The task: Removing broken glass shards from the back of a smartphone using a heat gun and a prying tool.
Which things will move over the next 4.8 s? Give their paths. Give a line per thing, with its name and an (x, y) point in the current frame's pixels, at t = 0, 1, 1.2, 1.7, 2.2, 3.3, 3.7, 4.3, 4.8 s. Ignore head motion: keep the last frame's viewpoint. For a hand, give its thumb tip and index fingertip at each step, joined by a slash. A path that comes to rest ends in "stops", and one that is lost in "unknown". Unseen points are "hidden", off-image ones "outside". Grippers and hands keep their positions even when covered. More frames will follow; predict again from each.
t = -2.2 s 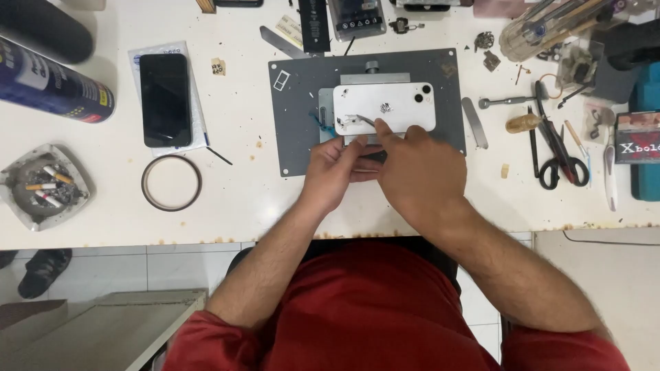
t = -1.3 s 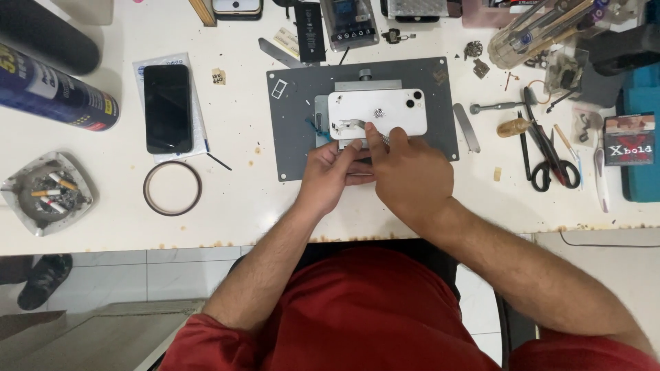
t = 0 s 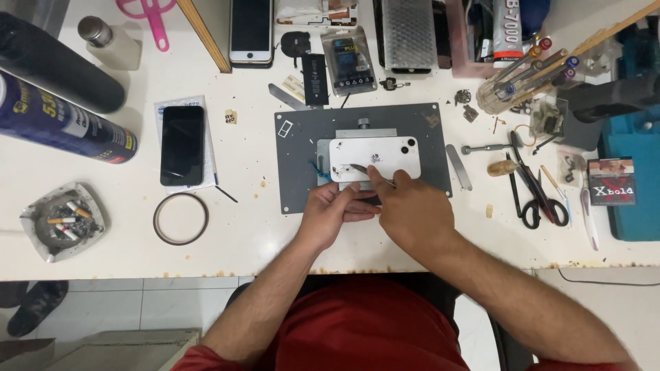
right hand: (391, 197)/(383, 181) (393, 196)/(384, 180) (389, 196)/(382, 183) (390, 192)/(380, 180) (390, 192)/(378, 179) (388, 191)/(379, 179) (387, 190)/(373, 171) (390, 187)/(376, 174) (388, 184)/(371, 172)

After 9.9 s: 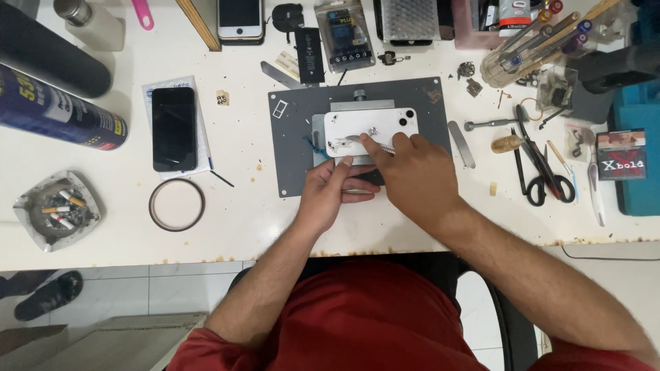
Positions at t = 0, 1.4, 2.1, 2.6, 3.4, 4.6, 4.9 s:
left hand: (349, 157)/(364, 164) (351, 161)/(364, 170) (353, 160)/(364, 169) (352, 159)/(365, 166) (352, 159)/(368, 167) (357, 163)/(371, 172) (360, 166)/(374, 174)
right hand: (389, 157)/(372, 144) (388, 173)/(380, 157) (391, 174)/(380, 156) (389, 177)/(377, 152) (389, 166)/(378, 156) (388, 172)/(378, 155) (389, 151)/(378, 145)

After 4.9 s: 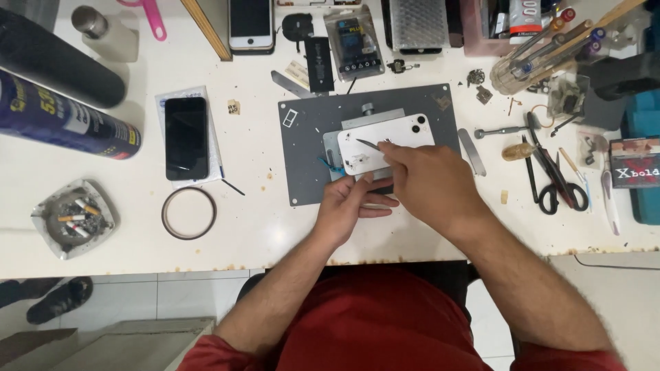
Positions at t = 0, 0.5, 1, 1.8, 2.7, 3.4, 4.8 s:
metal scalpel prying tool: (374, 146) (390, 169) (383, 166) (382, 167) (381, 165) (490, 177) (484, 192)
small amber needle-tip bottle: (517, 151) (517, 151) (517, 151) (517, 151) (517, 151) (517, 151) (401, 155)
left hand: (371, 175)/(385, 183) (368, 176)/(379, 186) (366, 175)/(379, 186) (365, 174)/(379, 185) (366, 174)/(378, 185) (357, 203)/(358, 205) (271, 216)/(270, 207)
right hand: (401, 162)/(389, 155) (405, 182)/(404, 168) (408, 184)/(398, 174) (403, 192)/(396, 173) (399, 192)/(395, 167) (501, 190)/(499, 181) (393, 164)/(403, 144)

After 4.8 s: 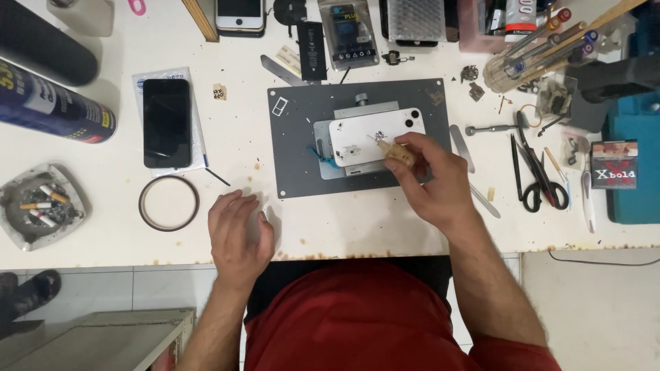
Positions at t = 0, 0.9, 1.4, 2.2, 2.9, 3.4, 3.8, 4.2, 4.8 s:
small amber needle-tip bottle: (398, 154) (382, 150) (381, 150) (383, 149) (383, 148) (441, 151) (513, 147) (508, 155) (508, 155)
left hand: (260, 211)/(259, 202) (260, 211)/(261, 203) (260, 210)/(261, 203) (259, 209)/(261, 203) (259, 209)/(261, 203) (260, 208)/(261, 202) (264, 207)/(267, 202) (267, 212)/(252, 197) (179, 222)/(261, 141)
right hand: (389, 162)/(400, 142) (376, 149)/(379, 144) (374, 148)/(377, 141) (375, 145)/(377, 142) (377, 146)/(380, 140) (448, 150)/(451, 136) (504, 158)/(519, 138) (506, 167)/(567, 146) (479, 201)/(531, 170)

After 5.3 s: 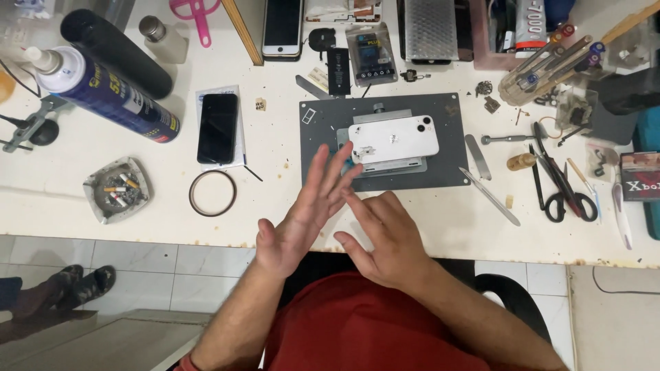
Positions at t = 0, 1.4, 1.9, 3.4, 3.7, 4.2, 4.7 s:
metal scalpel prying tool: (490, 196) (488, 195) (410, 155) (394, 152) stops
left hand: (259, 223)/(326, 148) (296, 199)/(296, 188) (293, 200)/(286, 190) (293, 200)/(290, 198) stops
right hand: (338, 233)/(346, 195) (493, 199)/(492, 194) (422, 162)/(419, 153) (415, 169)/(407, 160) (415, 170)/(406, 158) (414, 169)/(407, 161) (410, 164)/(403, 155)

